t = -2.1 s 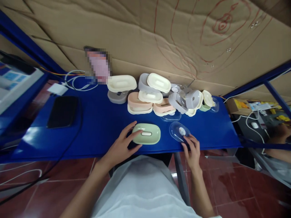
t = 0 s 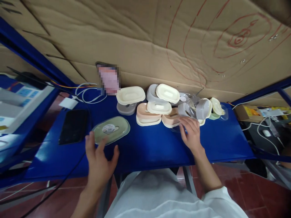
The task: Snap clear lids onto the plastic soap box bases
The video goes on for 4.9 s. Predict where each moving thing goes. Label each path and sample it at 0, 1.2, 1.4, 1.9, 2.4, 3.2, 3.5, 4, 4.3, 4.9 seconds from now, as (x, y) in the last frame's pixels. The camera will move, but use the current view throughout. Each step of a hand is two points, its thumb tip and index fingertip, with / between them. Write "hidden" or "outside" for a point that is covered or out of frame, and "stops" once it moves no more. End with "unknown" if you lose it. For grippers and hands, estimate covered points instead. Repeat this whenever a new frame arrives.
cream soap box base: (170, 125) (168, 135) (169, 141) hidden hidden hidden hidden hidden hidden hidden
peach slotted soap box insert: (171, 119) (180, 125) (200, 140) (172, 145) (170, 145) (163, 139) (159, 142) (129, 144) stops
clear lid with sticker: (181, 128) (141, 138) (141, 138) (141, 138) (140, 138) (163, 138) (159, 140) (127, 143) stops
gray slotted soap box insert: (186, 111) (186, 111) (186, 111) (186, 111) (186, 111) (186, 111) (186, 111) (178, 127) (167, 138) (170, 141)
cream soap box base: hidden hidden (199, 117) (199, 117) (199, 117) (199, 117) (199, 117) (199, 117) (199, 117) (196, 124)
clear lid with sticker: hidden hidden hidden hidden hidden hidden hidden hidden (188, 123) (169, 125)
left hand: (116, 146)/(107, 134) (164, 149)/(169, 144) (171, 147)/(173, 142) (161, 155)/(167, 147) (160, 156)/(163, 146) (161, 151)/(169, 144) (154, 154)/(162, 146) (143, 161)/(152, 154) (159, 152)/(167, 147) (161, 156)/(168, 152)
right hand: (180, 126)/(176, 119) (188, 134)/(183, 129) (212, 135)/(201, 135) (170, 159)/(167, 152) (173, 156)/(167, 148) (171, 149)/(169, 138) (167, 151)/(162, 143) (176, 141)/(172, 131) (190, 134)/(188, 124) (194, 133)/(191, 129)

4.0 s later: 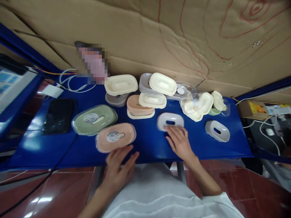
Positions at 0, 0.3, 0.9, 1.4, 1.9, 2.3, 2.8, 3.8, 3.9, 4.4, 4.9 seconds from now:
peach slotted soap box insert: (116, 137) (116, 137) (116, 137) (116, 137) (116, 137) (116, 137) (114, 137) (88, 136) stops
clear lid with sticker: (114, 136) (113, 136) (113, 136) (113, 136) (113, 136) (113, 136) (112, 136) (84, 135) stops
gray slotted soap box insert: (170, 122) (157, 134) (159, 137) (172, 142) (165, 147) (154, 145) (154, 141) (146, 144) (145, 144) (148, 143) (148, 140)
cream soap box base: (192, 111) (192, 111) (192, 120) (173, 147) hidden hidden hidden hidden hidden hidden hidden
clear lid with sticker: hidden (183, 118) (162, 119) (162, 119) (162, 119) (169, 122) (176, 121) (146, 144) (145, 144) (148, 142) (149, 139)
left hand: (132, 156)/(140, 149) (150, 147)/(158, 142) (150, 151)/(159, 148) (163, 155)/(171, 152) (158, 158)/(164, 157) (146, 156)/(151, 150) (133, 151)/(132, 145) (141, 158)/(143, 152) (140, 158)/(142, 152) (142, 157)/(146, 152) (146, 154)/(149, 148)
right hand: (169, 137)/(165, 126) (185, 130)/(183, 119) (189, 129)/(187, 125) (181, 153)/(188, 146) (181, 150)/(174, 141) (174, 130)/(171, 124) (177, 132)/(179, 121) (160, 150)/(148, 152) (158, 151)/(146, 153) (159, 151)/(151, 148) (160, 148)/(153, 142)

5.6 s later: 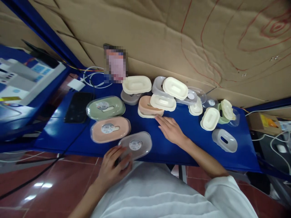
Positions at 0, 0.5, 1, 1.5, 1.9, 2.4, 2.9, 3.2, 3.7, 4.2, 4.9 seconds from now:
gray slotted soap box insert: (135, 146) (128, 137) (128, 137) (128, 137) (128, 137) (128, 137) (128, 137) (128, 137) (128, 137) (128, 137) (140, 128)
clear lid with sticker: (135, 145) (128, 135) (128, 135) (128, 135) (128, 135) (128, 135) (128, 135) (128, 135) (128, 135) (128, 135) (140, 126)
cream soap box base: (150, 115) (164, 139) (163, 144) (163, 142) (159, 142) hidden hidden hidden hidden hidden hidden
peach slotted soap box insert: (149, 106) (149, 106) (149, 106) (149, 106) (154, 117) (161, 138) (161, 138) (165, 147) (167, 148) (167, 145) (167, 149)
clear lid with sticker: (192, 96) (192, 96) (192, 96) (192, 96) (192, 96) (192, 96) (195, 104) (182, 134) (168, 149) (168, 144) (168, 148)
cream soap box base: (175, 88) (175, 88) (178, 109) (190, 119) (184, 114) stops
cream soap box base: (163, 102) (163, 102) (172, 120) (184, 125) stops
left hand: (129, 157)/(132, 155) (143, 158)/(152, 156) (153, 153)/(161, 151) (155, 152)/(161, 150) (150, 154)/(157, 150) (153, 150)/(159, 144) (153, 149)/(159, 142) (157, 154)/(162, 145) (158, 153)/(164, 138) (159, 152)/(163, 136) (139, 140)/(146, 134)
right hand: (160, 127)/(154, 118) (168, 149)/(165, 143) (180, 126)/(178, 122) (187, 134)/(187, 130) (164, 126)/(157, 122) (170, 151)/(164, 147) (203, 110)/(200, 102) (192, 133)/(188, 125) (176, 141)/(172, 132) (170, 157)/(166, 146) (169, 159)/(170, 149)

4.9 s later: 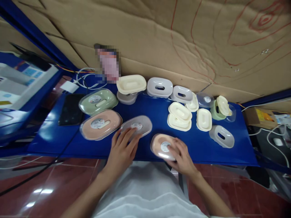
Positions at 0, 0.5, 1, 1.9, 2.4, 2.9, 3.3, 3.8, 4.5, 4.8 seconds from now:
gray slotted soap box insert: (136, 128) (149, 104) stops
clear lid with sticker: (136, 126) (150, 102) stops
peach slotted soap box insert: (164, 147) (141, 126) (134, 119) stops
clear lid with sticker: (165, 147) (139, 125) (132, 116) stops
cream soap box base: (180, 111) (181, 112) (160, 143) (159, 143) hidden hidden hidden hidden hidden hidden
gray slotted soap box insert: (182, 94) (182, 94) (182, 94) (159, 140) (158, 141) (158, 141) (159, 141) (158, 142) (107, 109) (102, 109)
clear lid with sticker: hidden hidden hidden (175, 95) (174, 95) (176, 120) (160, 141) (159, 141) (107, 107) (103, 107)
left hand: (136, 139)/(142, 134) (137, 144)/(142, 141) (153, 152)/(157, 148) (150, 149)/(156, 144) (150, 150)/(154, 144) (150, 149)/(154, 141) (148, 151)/(154, 133) (147, 149)/(154, 132) (109, 122)/(88, 104) (117, 133)/(100, 119)
right hand: (167, 157)/(167, 147) (179, 124)/(182, 113) (176, 144)/(175, 131) (165, 153)/(158, 149) (173, 103)/(176, 92) (179, 132)/(178, 119) (162, 154)/(157, 143) (162, 154)/(157, 144) (167, 124)/(167, 113) (178, 131)/(180, 120)

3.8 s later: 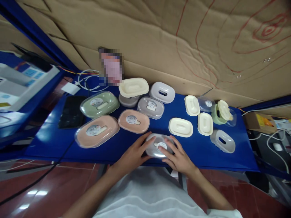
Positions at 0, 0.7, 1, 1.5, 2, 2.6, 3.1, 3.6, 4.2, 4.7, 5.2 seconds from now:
gray slotted soap box insert: (159, 146) (108, 113) (104, 113) stops
clear lid with sticker: (161, 145) (108, 110) (105, 111) stops
cream soap box base: (181, 127) (181, 127) (180, 127) (165, 135) (162, 139) (161, 142) hidden hidden hidden hidden hidden
gray slotted soap box insert: (162, 93) (162, 93) (162, 93) (163, 93) (184, 128) (163, 138) (160, 139) (157, 138) (153, 147) (151, 150) (154, 148)
gray slotted soap box insert: hidden hidden hidden hidden (167, 96) (167, 96) (174, 98) (178, 104) stops
clear lid with sticker: hidden hidden hidden hidden (155, 92) (155, 92) (155, 92) (159, 96) (165, 117) (174, 137) (156, 146)
left hand: (148, 153)/(156, 137) (110, 126)/(90, 108) (118, 138)/(103, 125) (157, 148)/(160, 143) (151, 147)/(158, 138) (152, 148)/(158, 142) (152, 149)/(158, 143) (151, 150)/(157, 144) (148, 157)/(152, 151) (146, 158)/(150, 147) (150, 157)/(153, 143)
right hand: (163, 159)/(158, 148) (169, 128)/(168, 117) (179, 136)/(181, 124) (167, 103)/(165, 97) (186, 142)/(183, 133) (170, 147)/(164, 140) (170, 104)/(170, 94) (162, 104)/(163, 97) (166, 127)/(171, 121) (178, 146)/(179, 134) (161, 157)/(155, 150)

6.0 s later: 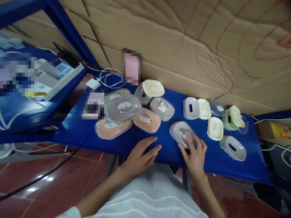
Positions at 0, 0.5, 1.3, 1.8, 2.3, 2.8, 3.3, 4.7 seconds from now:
gray slotted soap box insert: (183, 134) (178, 99) stops
clear lid with sticker: (185, 134) (179, 98) stops
cream soap box base: (153, 88) (153, 88) (153, 86) (168, 121) (173, 146) (169, 145) (168, 145) (168, 143)
gray slotted soap box insert: (143, 95) (143, 95) (143, 95) (143, 95) (143, 95) (143, 95) (144, 92) (168, 139)
clear lid with sticker: hidden (143, 88) (143, 88) (143, 88) (146, 87) (160, 88) hidden (199, 128)
left hand: (153, 152)/(161, 146) (147, 149)/(153, 145) (149, 144)/(154, 139) (155, 152)/(164, 148) (161, 155)/(167, 151) (158, 153)/(163, 151) (158, 152)/(163, 149) (158, 148)/(164, 142)
right hand: (180, 146)/(185, 134) (182, 122)/(185, 110) (149, 93)/(144, 83) (170, 132)/(160, 128) (166, 95)/(153, 91) (162, 94)/(158, 83) (156, 96)/(150, 95) (173, 153)/(165, 148)

